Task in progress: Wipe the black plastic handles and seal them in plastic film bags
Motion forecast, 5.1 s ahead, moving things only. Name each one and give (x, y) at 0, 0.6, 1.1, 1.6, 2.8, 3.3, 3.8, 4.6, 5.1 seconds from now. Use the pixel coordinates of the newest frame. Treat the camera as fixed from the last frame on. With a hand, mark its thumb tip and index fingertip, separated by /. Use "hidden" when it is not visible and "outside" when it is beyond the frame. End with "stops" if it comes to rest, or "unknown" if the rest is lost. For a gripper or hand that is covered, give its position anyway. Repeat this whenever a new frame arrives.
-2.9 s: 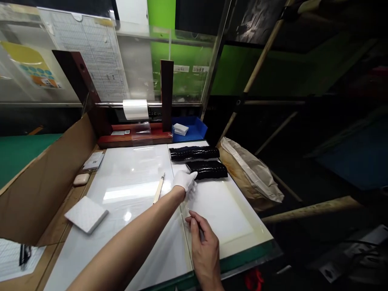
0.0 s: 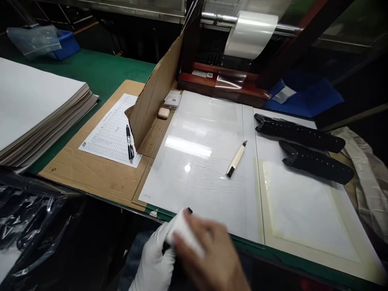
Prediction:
black curved plastic handle: (170, 240) (175, 230) (175, 224) (174, 219) (170, 223) (174, 215) (174, 220) (183, 222) (166, 224)
white wiping sponge: (185, 233) (202, 207) (208, 196) (198, 203) (202, 226) (203, 195) (202, 199) (205, 210) (190, 203)
left hand: (179, 236)/(180, 218) (178, 234)/(181, 215) (178, 226)/(180, 211) (165, 206)/(177, 200) (173, 212)/(179, 202) (172, 203)/(180, 236) (178, 224)/(182, 229) (190, 233)/(191, 227) (182, 222)/(186, 213)
right hand: (190, 239)/(182, 219) (197, 230)/(186, 218) (204, 216)/(193, 201) (201, 225)/(185, 210) (204, 235)/(193, 215) (195, 218)/(186, 199) (198, 217)/(185, 199) (222, 229)/(204, 200) (183, 231)/(168, 217)

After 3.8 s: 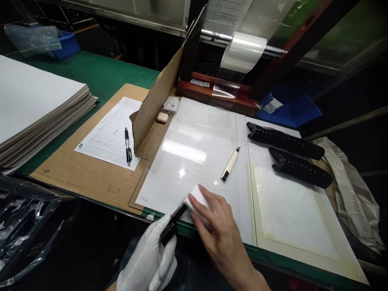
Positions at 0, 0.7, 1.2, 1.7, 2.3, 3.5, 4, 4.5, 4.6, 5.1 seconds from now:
black curved plastic handle: (172, 224) (177, 224) (163, 228) (156, 233) (153, 225) outside (319, 259) (205, 190) (193, 183) (172, 199)
white wiping sponge: (198, 202) (203, 213) (187, 207) (168, 206) (170, 181) (167, 145) stops
cream utility knife: (230, 164) (230, 164) (230, 164) (230, 164) (230, 164) (230, 164) (230, 164) (230, 164) (230, 164) (241, 152)
left hand: (176, 228)/(179, 233) (188, 236)/(188, 230) (180, 225)/(183, 216) (172, 219)/(174, 206) (160, 220)/(162, 199) unknown
right hand: (195, 220)/(183, 202) (219, 230)/(202, 203) (181, 233)/(167, 220) (173, 224)/(161, 206) (165, 193)/(159, 178) unknown

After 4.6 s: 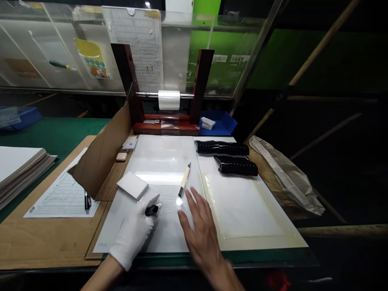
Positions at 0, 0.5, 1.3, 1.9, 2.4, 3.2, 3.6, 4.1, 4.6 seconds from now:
black curved plastic handle: (152, 210) (136, 235) (153, 203) (166, 185) stops
black curved plastic handle: hidden hidden hidden hidden hidden (219, 163) (219, 163) (192, 197) (141, 238)
cream utility knife: (184, 180) (190, 168) (193, 167) stops
clear plastic film bag: hidden hidden (166, 168) (166, 174) (170, 178) (168, 177) stops
left hand: (159, 207)/(159, 195) (137, 215)/(139, 212) (154, 177)/(144, 194) (153, 201)/(159, 206) (159, 165)/(159, 173) (155, 176)/(154, 174) (220, 173)/(215, 169) (190, 188)/(194, 198) (122, 239)/(126, 257)
right hand: (182, 218)/(185, 197) (179, 180)/(181, 167) (158, 219)/(155, 225) (158, 202)/(160, 195) (170, 168)/(174, 160) (186, 185)/(181, 182) (220, 209)/(215, 204) (222, 211)/(215, 212) unknown

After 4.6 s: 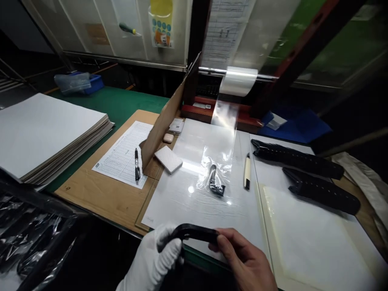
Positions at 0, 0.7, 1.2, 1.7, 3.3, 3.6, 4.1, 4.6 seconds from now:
black curved plastic handle: (189, 232) (188, 231) (188, 231) (164, 277) hidden (181, 238) (181, 253) (175, 244)
white wiping sponge: (169, 158) (195, 235) (181, 269) (182, 255) (177, 242) (202, 227) hidden hidden

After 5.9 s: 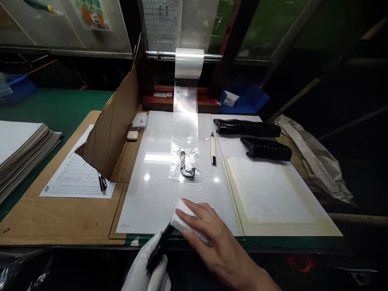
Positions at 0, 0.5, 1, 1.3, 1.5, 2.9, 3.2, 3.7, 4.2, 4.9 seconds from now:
black curved plastic handle: (161, 247) (153, 260) (147, 252) (144, 247) (138, 268) outside outside outside (219, 230) (186, 148)
white wiping sponge: (187, 220) (170, 233) (156, 240) (168, 209) (154, 233) (139, 173) stops
left hand: (166, 252)/(164, 235) (177, 249)/(176, 240) (163, 240)/(165, 230) (152, 238)/(156, 220) (150, 240)/(156, 224) outside outside outside (224, 206)/(248, 224) (174, 179)/(178, 175)
right hand: (186, 233)/(176, 212) (172, 265)/(157, 245) (160, 251)/(143, 237) (156, 239)/(138, 225) (153, 239)/(135, 227) (283, 233)/(283, 230) (294, 236)/(291, 231) unknown

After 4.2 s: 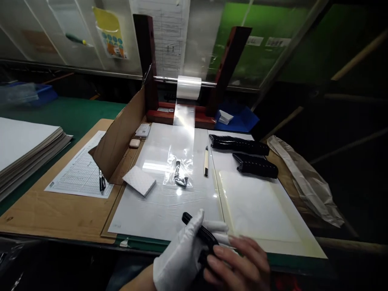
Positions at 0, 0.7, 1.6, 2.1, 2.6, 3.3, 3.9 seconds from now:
black curved plastic handle: (179, 175) (179, 175) (176, 209) (176, 216) (176, 212) stops
black curved plastic handle: (201, 234) (181, 158) (179, 188) stops
cream utility knife: (206, 162) (206, 162) (206, 162) (210, 156) (184, 144) (191, 151) (200, 154)
clear plastic film bag: (181, 166) (179, 165) (179, 196) (180, 200) stops
left hand: (205, 209)/(227, 229) (167, 185)/(171, 182) (175, 199)/(176, 192) (182, 191)/(183, 169) unknown

